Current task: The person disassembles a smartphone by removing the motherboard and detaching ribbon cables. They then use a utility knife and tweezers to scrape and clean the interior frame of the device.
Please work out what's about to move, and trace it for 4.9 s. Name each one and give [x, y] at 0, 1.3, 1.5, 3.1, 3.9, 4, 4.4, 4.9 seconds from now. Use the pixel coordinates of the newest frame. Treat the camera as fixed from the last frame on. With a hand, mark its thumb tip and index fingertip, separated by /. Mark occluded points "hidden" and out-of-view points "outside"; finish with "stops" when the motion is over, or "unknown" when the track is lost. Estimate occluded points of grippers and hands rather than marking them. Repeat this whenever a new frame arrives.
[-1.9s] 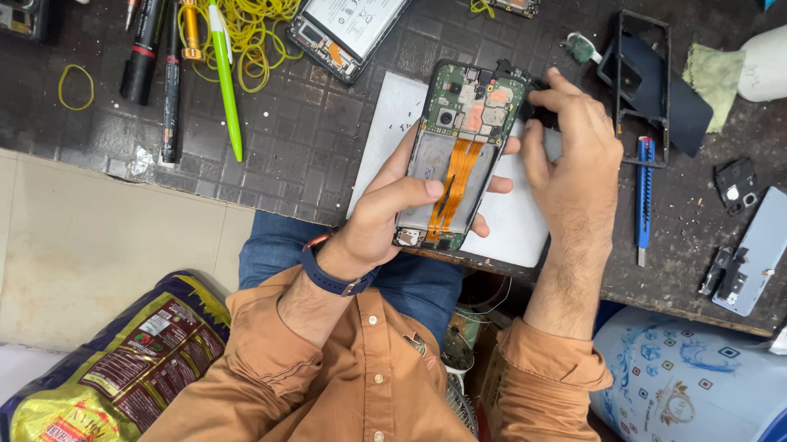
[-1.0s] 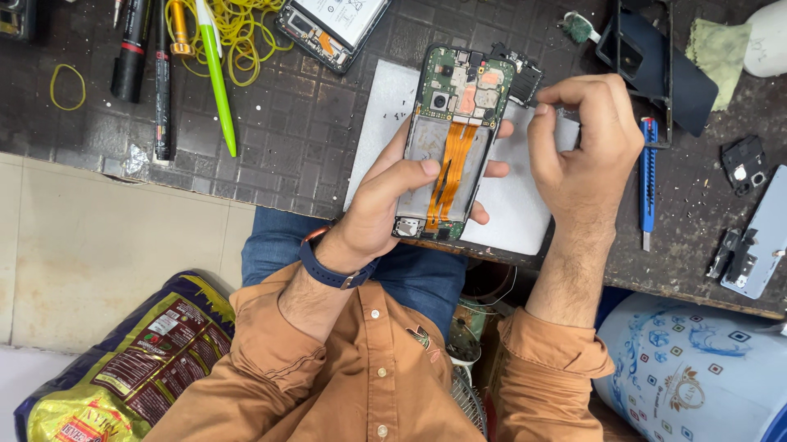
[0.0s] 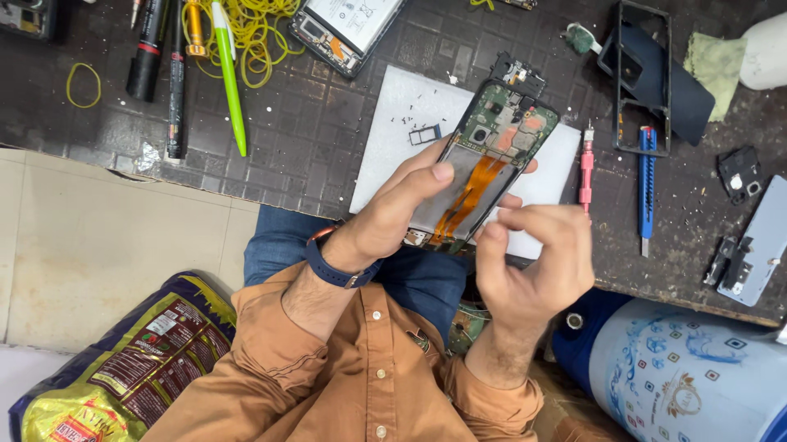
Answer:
opened smartphone with green motherboard and orange ribbon cable: [482, 166] [480, 168] [479, 165] [443, 122] [438, 126] stops
loose phone circuit board with metal shields: [519, 4] [519, 4] [519, 4] hidden outside outside hidden hidden
left hand: [450, 166]/[501, 142] [470, 193]/[500, 168] [466, 190]/[498, 159] [417, 149]/[467, 92] [417, 157]/[465, 91] stops
right hand: [493, 211]/[509, 213] [500, 170]/[517, 171] [499, 166]/[514, 166] outside outside outside unknown

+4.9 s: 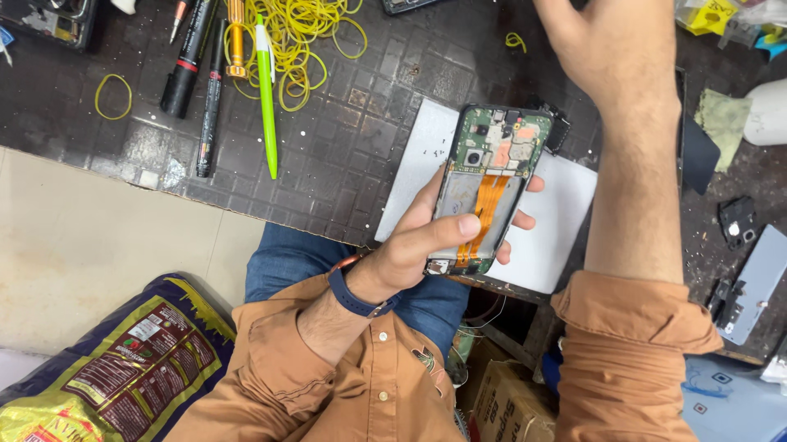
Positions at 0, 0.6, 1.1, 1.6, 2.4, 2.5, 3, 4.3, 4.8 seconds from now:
opened smartphone with green motherboard and orange ribbon cable: [489, 190] [489, 192] [506, 207] [501, 205] [505, 213] [507, 215] [506, 213] [526, 223] [523, 223]
left hand: [472, 223]/[513, 153] [472, 218]/[507, 153] [486, 226]/[528, 176] [481, 225]/[517, 172] [489, 236]/[526, 182] [492, 239]/[528, 179] [496, 235]/[527, 182] [500, 274]/[538, 194] [493, 274]/[539, 198]
right hand: outside [543, 63]/[567, 22] [555, 214]/[582, 206] [525, 207]/[541, 206] [525, 205]/[544, 212] [527, 203]/[547, 210] [528, 206]/[547, 213] [531, 219]/[548, 223] [529, 218]/[552, 226]

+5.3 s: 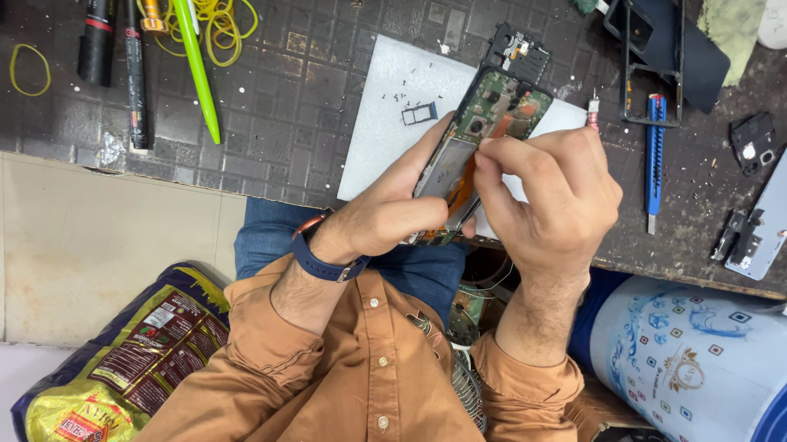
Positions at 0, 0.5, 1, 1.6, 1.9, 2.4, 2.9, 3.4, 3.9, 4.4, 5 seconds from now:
left hand: [439, 212]/[492, 113] [444, 215]/[496, 117] [437, 213]/[490, 116] [438, 214]/[486, 113] [436, 213]/[493, 117] [440, 214]/[491, 115] [440, 217]/[479, 114] [442, 218]/[491, 132] [446, 222]/[490, 139] [443, 221]/[499, 143] [460, 222]/[501, 149]
right hand: [480, 146]/[494, 146] [482, 147]/[488, 143] [486, 149]/[493, 142] [489, 148]/[488, 135] [486, 148]/[487, 140] [486, 146]/[489, 141] [506, 161]/[539, 167] [504, 165]/[527, 189] [489, 174]/[528, 192] [506, 171]/[551, 188] [497, 195]/[541, 180]

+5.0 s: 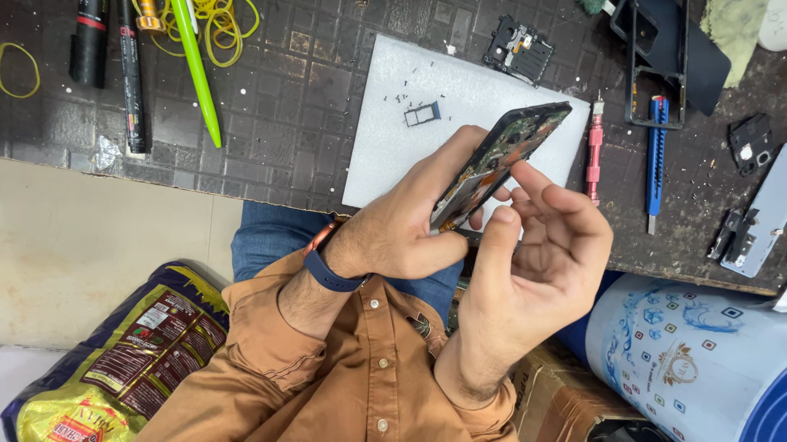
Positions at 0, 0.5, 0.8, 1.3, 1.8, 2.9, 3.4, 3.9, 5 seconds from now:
opened smartphone with green motherboard and orange ribbon cable: [499, 163] [499, 166] [499, 164] [495, 163] [496, 162] [490, 156] [475, 145] [466, 138] [450, 130]
left hand: [468, 228]/[511, 156] [459, 233]/[501, 172] [458, 232]/[502, 171] [453, 230]/[505, 164] [453, 234]/[509, 158] [443, 229]/[498, 148] [452, 200]/[483, 111] [450, 178]/[480, 108] [445, 169]/[471, 102]
right hand: [507, 203]/[553, 189] [526, 174]/[549, 154] [526, 175]/[550, 165] [510, 168]/[550, 173] [508, 168]/[550, 179] [532, 211]/[516, 179] [482, 210]/[495, 212] [483, 237]/[520, 245] [431, 227]/[435, 223]

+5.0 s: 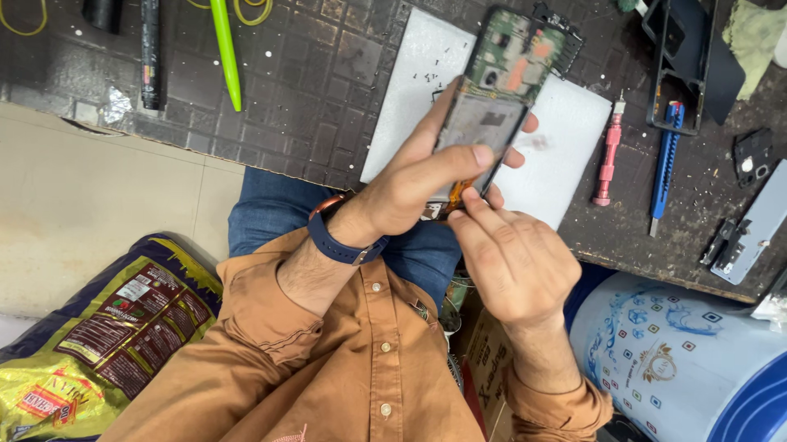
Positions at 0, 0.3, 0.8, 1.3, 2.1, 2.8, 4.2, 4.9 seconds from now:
left hand: [481, 154]/[512, 87] [477, 155]/[508, 84] [478, 157]/[509, 84] [480, 155]/[508, 93] [481, 147]/[510, 92] [474, 146]/[506, 79] [484, 132]/[503, 75] [481, 131]/[506, 82]
right hand: [456, 212]/[464, 208] [451, 213]/[461, 218] [459, 215]/[470, 220] [499, 201]/[521, 217] [490, 202]/[512, 215] [468, 222]/[487, 220] [453, 213]/[463, 211] [432, 222]/[451, 192]

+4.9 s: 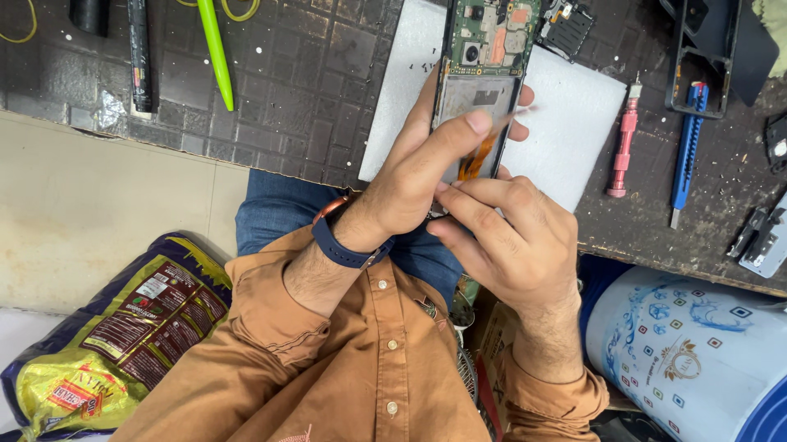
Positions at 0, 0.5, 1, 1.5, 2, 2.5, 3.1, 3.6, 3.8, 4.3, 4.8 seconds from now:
opened smartphone with green motherboard and orange ribbon cable: [480, 96] [479, 95] [488, 94] [481, 99] [477, 103] [475, 110] [479, 111] [483, 109] [484, 104] [483, 119] [486, 120]
left hand: [472, 123]/[499, 71] [473, 122]/[499, 64] [476, 117]/[507, 63] [468, 119]/[515, 60] [468, 118]/[521, 69] [470, 118]/[519, 72] [471, 122]/[517, 68] [470, 124]/[516, 73] [473, 123]/[516, 72] [479, 129]/[520, 74] [483, 128]/[524, 76]
right hand: [428, 219]/[444, 187] [435, 213]/[445, 187] [456, 220]/[454, 193] [451, 231]/[448, 210] [440, 229]/[435, 225] [443, 227]/[439, 227] [433, 228]/[438, 217] [434, 234]/[437, 213] [437, 229]/[437, 207] [461, 237]/[447, 223] [475, 226]/[452, 223]

